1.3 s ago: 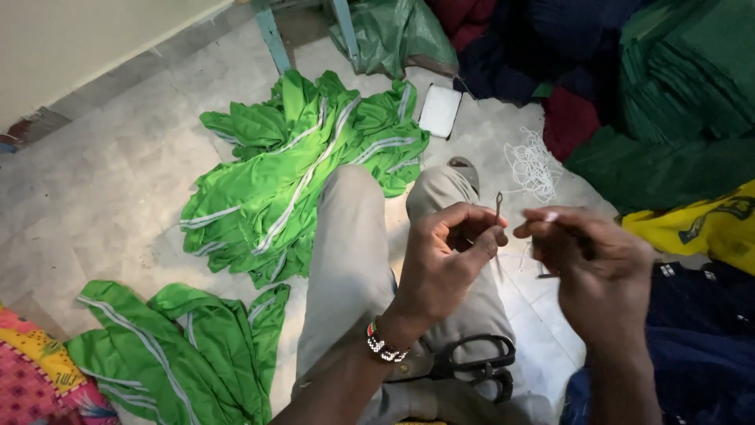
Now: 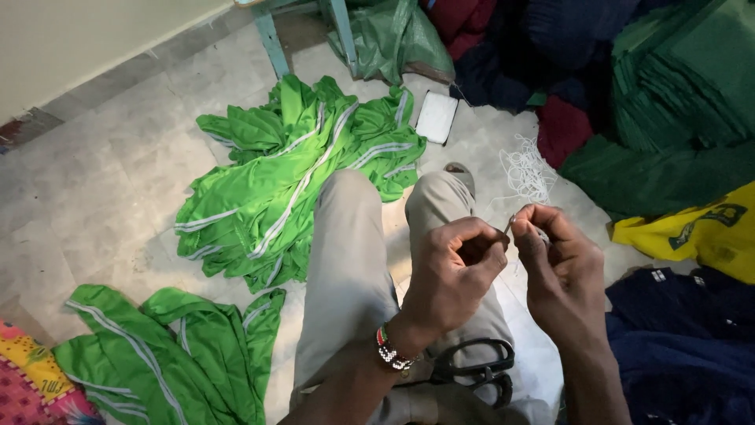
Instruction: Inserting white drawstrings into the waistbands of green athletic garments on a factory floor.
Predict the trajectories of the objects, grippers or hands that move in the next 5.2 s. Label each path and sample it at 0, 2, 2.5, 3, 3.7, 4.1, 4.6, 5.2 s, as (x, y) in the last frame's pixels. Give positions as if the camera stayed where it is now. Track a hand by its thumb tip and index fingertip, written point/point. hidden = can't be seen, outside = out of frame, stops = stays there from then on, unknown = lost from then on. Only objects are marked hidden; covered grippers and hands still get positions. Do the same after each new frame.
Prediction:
green shorts with white stripes: (309, 179) (286, 209) (297, 173) (389, 101) (411, 208) (395, 178) (441, 268) (435, 222)
metal threading needle: (507, 230) hidden hidden hidden (483, 136) (537, 116) (513, 138) (562, 148)
white drawstring cord: (526, 177) hidden hidden hidden (467, 81) (520, 68) (493, 87) (550, 107)
left hand: (504, 244)/(510, 251) (263, 236)/(243, 227) (287, 192)/(281, 186) (455, 150)/(458, 142) (390, 194)/(377, 161) (256, 136)/(277, 121) (468, 188)/(484, 154) (362, 211)/(383, 198)

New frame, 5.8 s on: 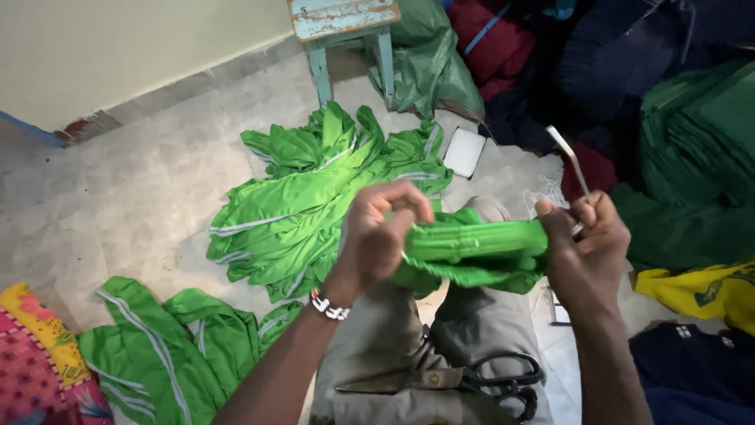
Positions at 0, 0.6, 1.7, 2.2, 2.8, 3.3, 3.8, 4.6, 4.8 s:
green shorts with white stripes: (474, 251) (469, 255) (459, 270) (468, 252) (467, 257) (479, 256) (469, 256) (487, 236) (481, 239)
metal threading needle: (582, 183) (562, 257) hidden hidden hidden hidden hidden hidden hidden
white drawstring cord: (560, 142) (556, 213) (538, 216) (503, 304) (488, 296) (497, 294) (564, 259) (490, 267) (508, 278)
left hand: (412, 223)/(433, 222) (456, 268)/(486, 234) (454, 234)/(453, 226) (445, 227)/(453, 217) (444, 236)/(455, 225) (483, 240)/(465, 242) (430, 211)/(417, 231) (446, 222)/(463, 196) (438, 228)/(452, 209)
right hand: (541, 210)/(571, 228) (528, 251)/(579, 287) (468, 230)/(472, 220) (503, 218)/(504, 225) (496, 219)/(508, 236) (520, 199)/(490, 222) (546, 255)/(543, 254) (515, 197)/(521, 191) (530, 212)/(531, 219)

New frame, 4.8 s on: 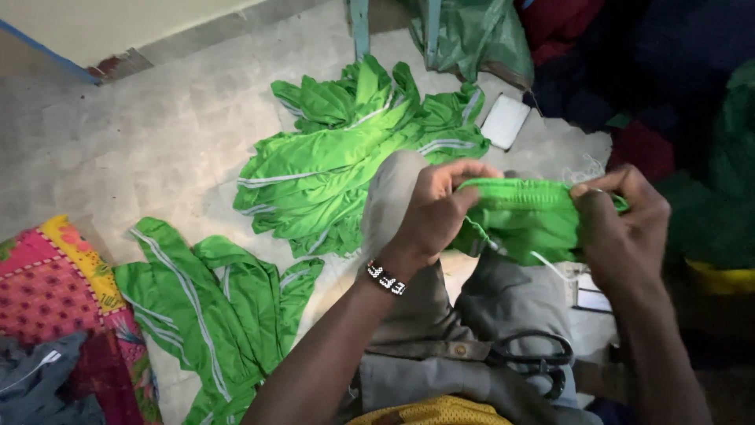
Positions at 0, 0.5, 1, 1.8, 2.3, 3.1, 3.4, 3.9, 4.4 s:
green shorts with white stripes: (525, 221) (525, 248) (519, 248) (450, 199) (516, 223) (517, 251) (528, 253) (543, 254) (544, 235)
white drawstring cord: (549, 266) (589, 185) (588, 178) (532, 243) (553, 218) (594, 167) (610, 174) (633, 179) (619, 176)
left hand: (479, 204)/(496, 185) (498, 226)/(520, 205) (502, 231)/(510, 224) (436, 186)/(429, 179) (505, 247)/(482, 297) (512, 219)/(530, 206) (471, 232)/(501, 207) (538, 220)/(540, 216) (503, 215)/(524, 200)
right hand: (586, 196)/(585, 203) (528, 224)/(534, 197) (540, 205)/(553, 222) (639, 213)/(650, 225) (573, 201)/(559, 179) (510, 211)/(511, 178) (543, 223)/(539, 214) (554, 197)/(551, 192) (595, 205)/(613, 214)

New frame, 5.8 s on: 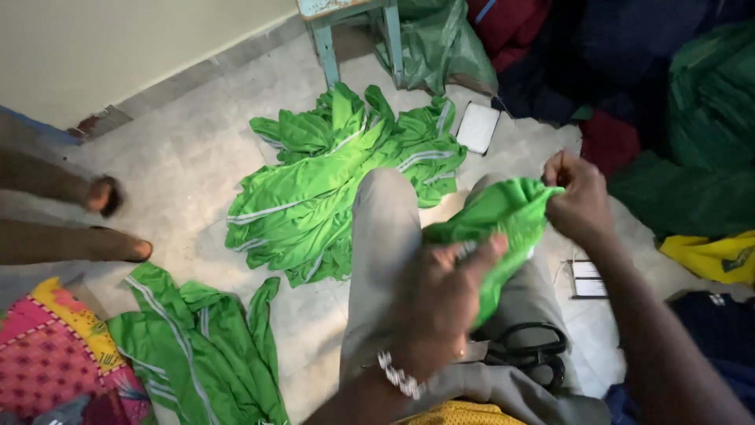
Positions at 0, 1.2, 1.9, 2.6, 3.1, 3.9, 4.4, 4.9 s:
green shorts with white stripes: (495, 230) (493, 231) (489, 267) (474, 229) (506, 211) (503, 218) (461, 242) (425, 212)
metal threading needle: hidden hidden hidden hidden hidden (552, 193) (704, 164) (664, 165)
white drawstring cord: hidden (459, 256) (460, 255) (572, 222) (516, 265) (522, 258) (554, 199) (489, 238)
left hand: (495, 239)/(497, 266) (436, 231)/(451, 206) (480, 207)/(481, 215) (457, 175)/(465, 170) (520, 223)/(497, 195) (506, 244)/(499, 250) (452, 220)/(418, 253) (436, 222)/(436, 204)
right hand: (548, 197)/(546, 191) (518, 193)/(522, 191) (495, 202)/(495, 217) (490, 220)/(455, 230) (570, 174)/(516, 173) (605, 175)/(576, 188) (693, 162)/(682, 165) (634, 214)/(623, 231)

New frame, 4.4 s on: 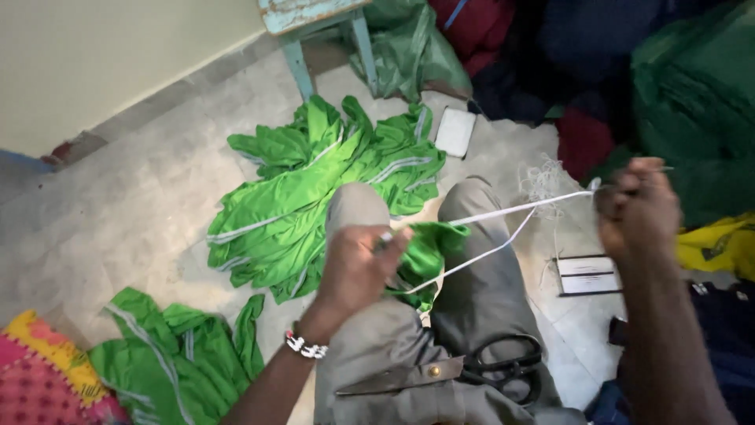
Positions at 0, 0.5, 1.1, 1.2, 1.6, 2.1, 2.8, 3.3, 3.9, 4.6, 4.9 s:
green shorts with white stripes: (425, 257) (390, 230) (471, 240) (475, 240) (453, 237) (409, 229) (490, 291) (478, 229) (441, 225) (438, 216) (438, 216)
metal threading needle: (649, 169) (610, 173) (549, 179) (557, 184) (519, 167) hidden hidden hidden hidden (402, 294) (382, 277)
white drawstring cord: (519, 209) (453, 252) (425, 217) (429, 226) (403, 212) (400, 232) (457, 293) (446, 233) (379, 284) (315, 337) (329, 331)
black-handled tailor scissors: (451, 371) (451, 371) (451, 371) (451, 371) (451, 371) (451, 371) (451, 371) (448, 370) (508, 352) (367, 322) (351, 308)
left hand: (414, 237)/(384, 271) (401, 239)/(402, 221) (420, 223)/(421, 214) (420, 228)/(421, 221) (423, 236)/(402, 198) (345, 189)/(349, 185) (403, 224)/(396, 228) (436, 192)/(448, 211) (329, 252)/(332, 265) (271, 298)/(284, 306) (278, 295)/(294, 305)
right hand: (639, 168)/(630, 171) (592, 219)/(584, 236) (516, 235)/(539, 223) (519, 232)/(545, 222) (483, 223)/(492, 201) (473, 246)/(483, 237) unknown

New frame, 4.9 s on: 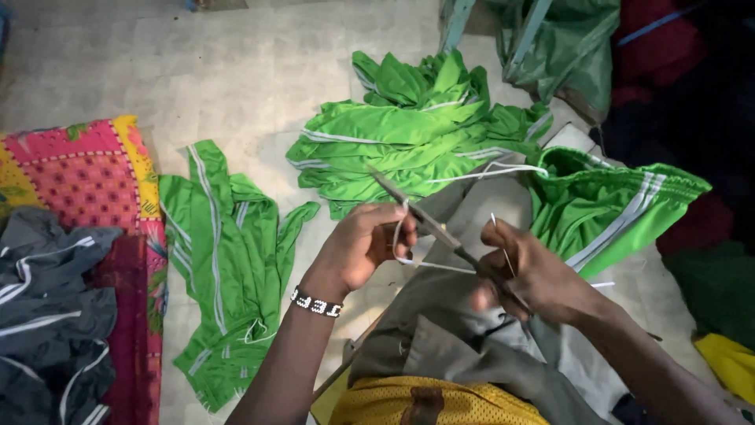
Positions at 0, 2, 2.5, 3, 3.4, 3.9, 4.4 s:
green shorts with white stripes: (608, 210) hidden (237, 262) stops
metal threading needle: (501, 242) hidden hidden hidden outside (621, 238) (653, 225)
white drawstring cord: (431, 264) (714, 298) outside outside outside (656, 232) (615, 209)
black-handled tailor scissors: (466, 254) (529, 340) stops
right hand: (480, 305)/(493, 262) outside unknown

